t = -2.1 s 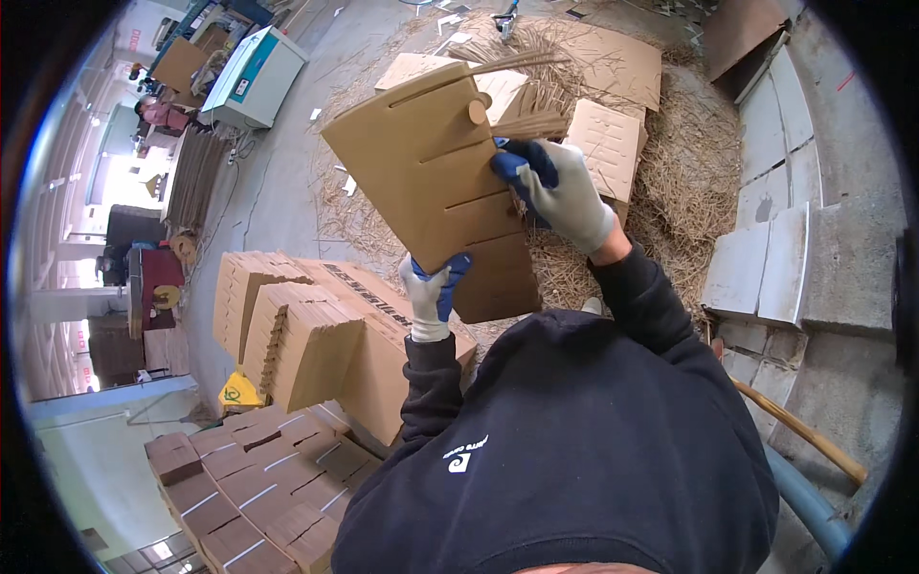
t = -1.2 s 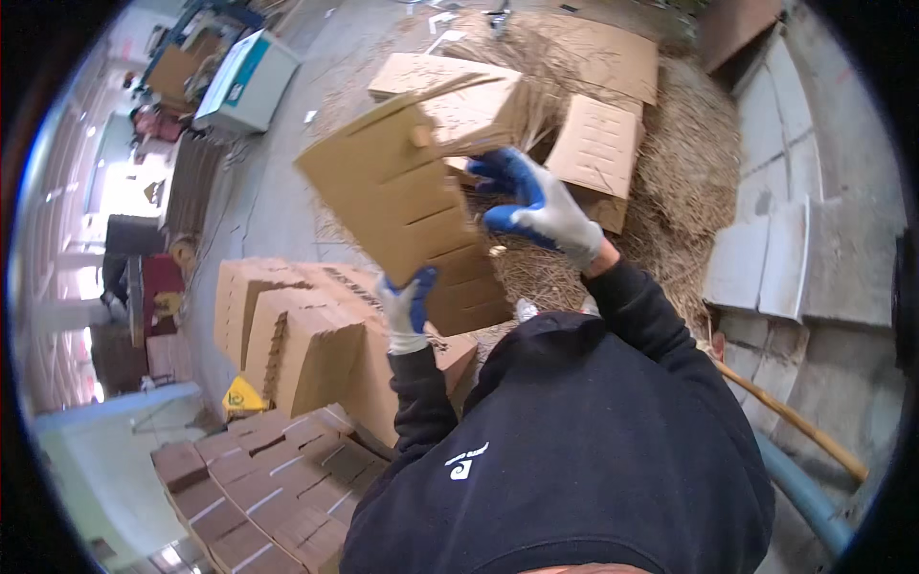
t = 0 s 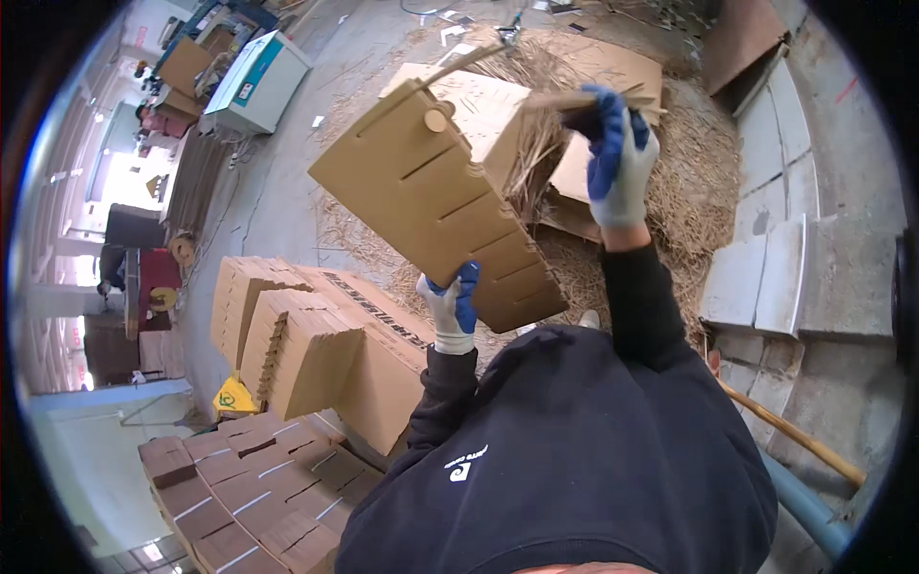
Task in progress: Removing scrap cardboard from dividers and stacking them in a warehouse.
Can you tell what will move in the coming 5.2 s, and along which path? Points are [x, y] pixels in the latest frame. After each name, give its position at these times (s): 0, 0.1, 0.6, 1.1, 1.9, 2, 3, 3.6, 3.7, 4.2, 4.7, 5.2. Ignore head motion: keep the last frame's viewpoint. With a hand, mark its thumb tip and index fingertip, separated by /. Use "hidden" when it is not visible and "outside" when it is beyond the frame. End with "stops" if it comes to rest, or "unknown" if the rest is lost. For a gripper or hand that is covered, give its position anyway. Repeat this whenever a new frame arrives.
bundle of slotted cardboard dividers: [438, 210] [427, 208] [449, 220] [443, 220] [443, 221] [443, 221] [334, 280] [305, 348] [312, 364] [305, 386] [302, 371] [309, 373]
bunch of short cardboard scraps: [589, 103] [553, 140] hidden hidden hidden hidden hidden hidden hidden hidden hidden hidden
bunch of thin cardboard slot offcuts: [462, 62] [462, 62] [536, 103] [517, 105] [530, 110] [541, 115] hidden hidden hidden hidden hidden hidden
left hand: [460, 268]/[452, 255] [450, 271]/[438, 256] [464, 293]/[457, 273] [457, 292]/[450, 271] [461, 292]/[450, 272] [465, 289]/[452, 271] [344, 302]/[347, 291] [334, 340]/[333, 342] [326, 360]/[326, 362] [293, 390]/[301, 390] [293, 367]/[317, 371] [301, 369]/[329, 376]
right hand: [601, 105]/[583, 92] [550, 152]/[542, 108] [525, 137]/[504, 123] [519, 151]/[501, 130] [490, 124]/[478, 100] [497, 119]/[485, 102] [391, 202]/[390, 168] [338, 314]/[317, 288] [329, 326]/[309, 303] [381, 248]/[377, 234] [362, 284]/[364, 275] [337, 341]/[354, 322]

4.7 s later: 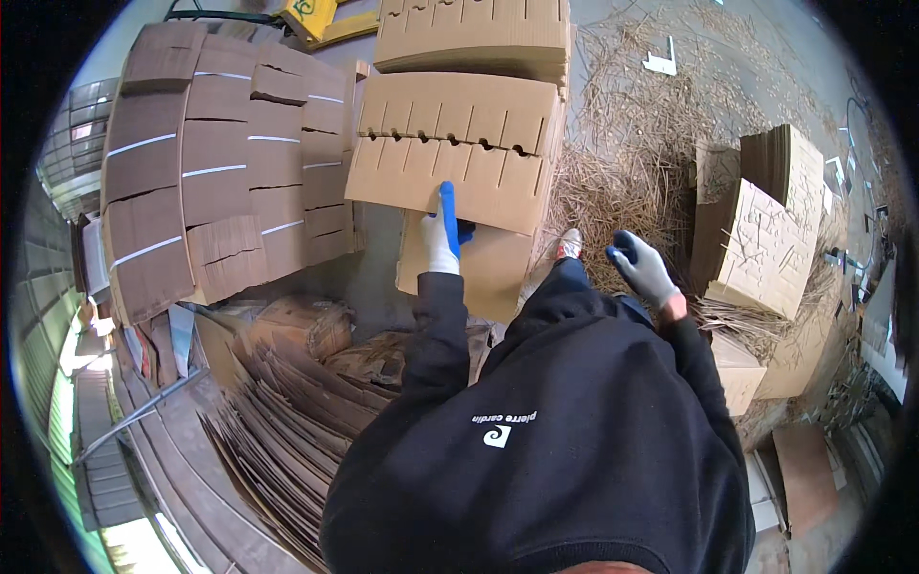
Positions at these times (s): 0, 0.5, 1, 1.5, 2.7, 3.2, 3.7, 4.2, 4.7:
bundle of slotted cardboard dividers: [445, 178] [447, 184] [449, 186] [453, 182] [453, 184] [446, 177] [466, 139] stops
left hand: [450, 182]/[460, 202] [452, 188]/[461, 217] [413, 208]/[434, 225] [411, 179]/[439, 164] [381, 171]/[377, 181] [372, 168]/[378, 175] [490, 271]/[488, 280] [578, 341]/[570, 341] [693, 359]/[684, 356]
right hand: [613, 251]/[620, 232] [534, 258]/[562, 253] [554, 234]/[566, 225] [500, 119]/[492, 76] [506, 115]/[501, 73] [501, 105]/[505, 63] [661, 359]/[661, 364] [570, 446]/[562, 446] [643, 441]/[637, 441]

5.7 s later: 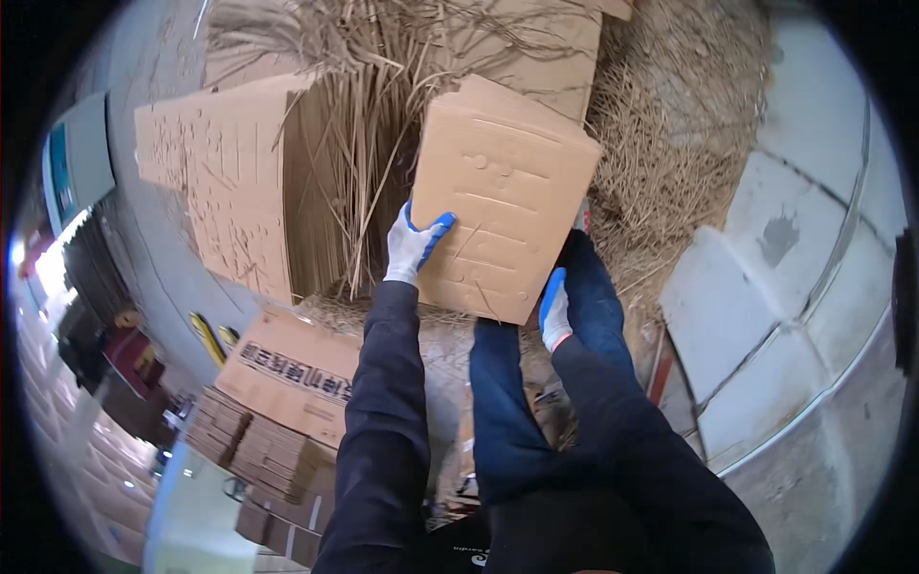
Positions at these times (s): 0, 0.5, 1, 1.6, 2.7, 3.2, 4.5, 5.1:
thick stack of die-cut cardboard sheets: [500, 204] [491, 204] [439, 202] [440, 188] [452, 204] [401, 239] [488, 215] [510, 210]
left hand: [452, 215]/[422, 202] [494, 214]/[444, 190] [492, 199]/[422, 173] [501, 182]/[446, 169] [502, 172]/[449, 161] [431, 258]/[383, 265] [480, 271]/[462, 261] [420, 208]/[438, 204]
right hand: [557, 270]/[547, 262] [592, 227]/[578, 218] [623, 217]/[633, 206] [459, 104]/[455, 90] [437, 38]/[439, 25] [394, 202]/[375, 188] [434, 182]/[435, 158] [433, 174]/[425, 158]

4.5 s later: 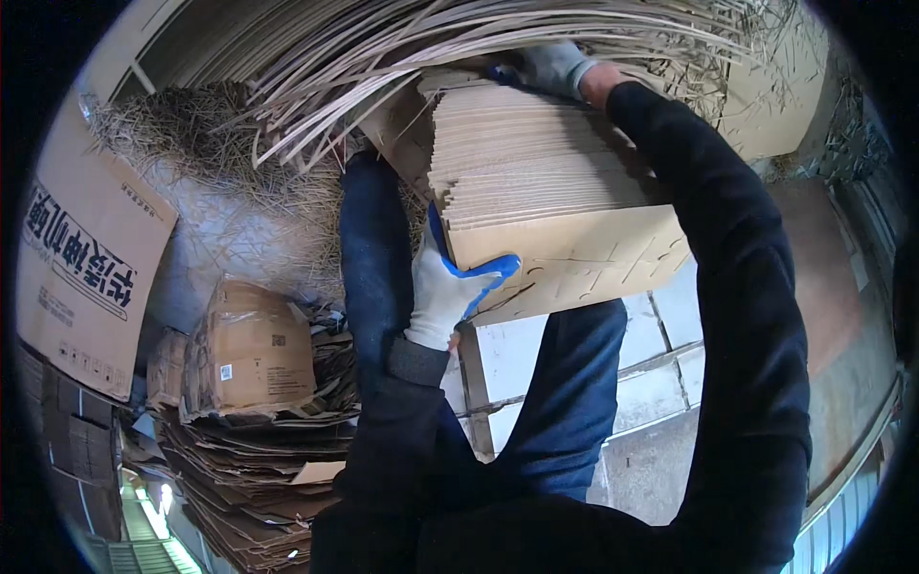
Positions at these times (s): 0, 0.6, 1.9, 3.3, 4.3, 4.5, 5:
thick stack of die-cut cardboard sheets: [553, 204] [548, 202] [545, 207] [539, 199] [617, 195] stops
bunch of long cardboard edge strips: hidden hidden hidden hidden [631, 87] [640, 54] [652, 49]
left hand: [510, 264]/[457, 207] [449, 80]/[447, 86] [443, 57]/[425, 29] [419, 69]/[390, 91] [599, 69]/[624, 68] [639, 41]/[640, 26] [684, 85]/[689, 40]
right hand: [491, 71]/[507, 47] [501, 65]/[502, 35] [495, 70]/[496, 45] [533, 62]/[528, 51] [706, 229]/[707, 211] [733, 192]/[718, 175] [637, 79]/[644, 86]

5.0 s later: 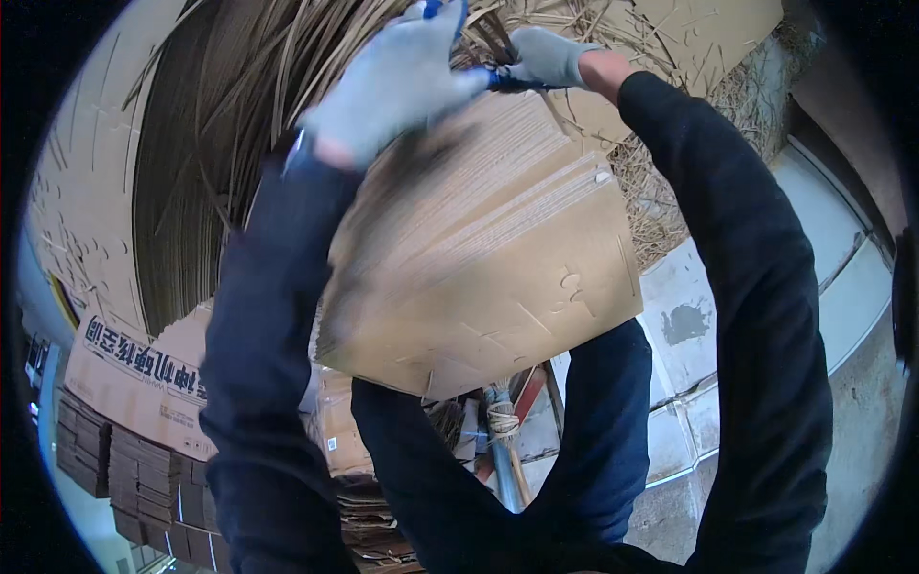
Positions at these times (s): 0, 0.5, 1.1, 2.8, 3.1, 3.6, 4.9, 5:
thick stack of die-cut cardboard sheets: [485, 258] [478, 251] [479, 251] [433, 274] [428, 296] [492, 251] [508, 249] [508, 248]
bunch of long cardboard edge strips: [481, 36] [382, 105] hidden hidden hidden hidden hidden hidden
left hand: [473, 70]/[445, 14] [497, 305]/[440, 264] [495, 305]/[436, 263] [504, 335]/[451, 276] [291, 317]/[312, 294] [347, 282]/[381, 265] [367, 260]/[388, 242] [365, 258]/[386, 240]
right hand: [487, 82]/[514, 77] [496, 76]/[521, 79] [534, 35]/[560, 60] [334, 252]/[340, 220] [319, 210]/[336, 177] [674, 199]/[626, 204] [632, 117]/[606, 124] [629, 116]/[604, 123]

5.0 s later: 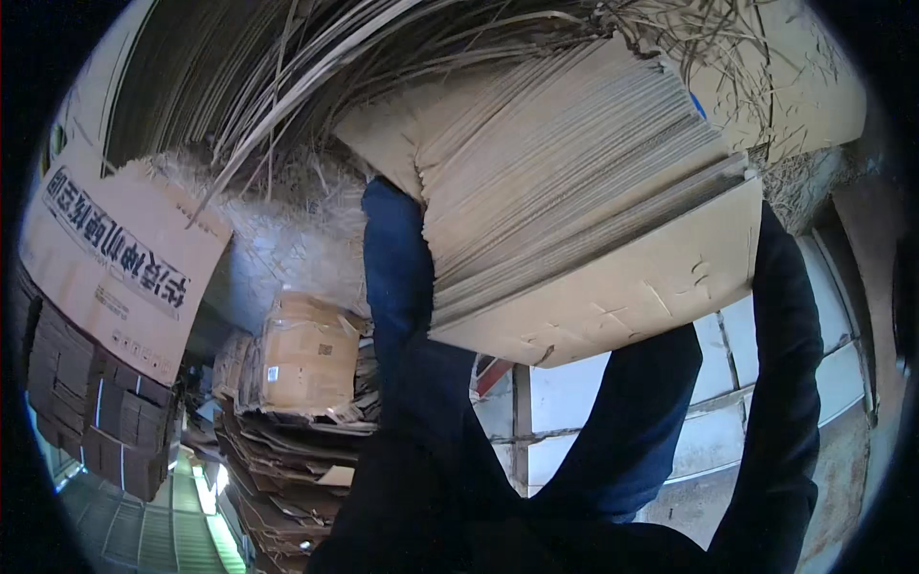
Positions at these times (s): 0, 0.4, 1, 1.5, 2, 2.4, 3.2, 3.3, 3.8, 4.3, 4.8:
left hand: [430, 159]/[452, 152] [409, 119]/[422, 121] [421, 175]/[449, 173] [435, 177]/[460, 176] [446, 129]/[424, 149] [447, 120]/[422, 111] [461, 129]/[439, 120] [457, 125]/[437, 123] [443, 101]/[425, 103] [453, 122]/[439, 118] [456, 113]/[441, 105]
right hand: [735, 148]/[706, 142] [742, 146]/[715, 143] [770, 102]/[745, 95] [458, 122]/[466, 106] [517, 56]/[512, 39] [532, 68]/[509, 39] [510, 91]/[517, 74] [504, 87]/[514, 70] [513, 86]/[529, 65] [497, 73]/[515, 58] [509, 74]/[523, 56]

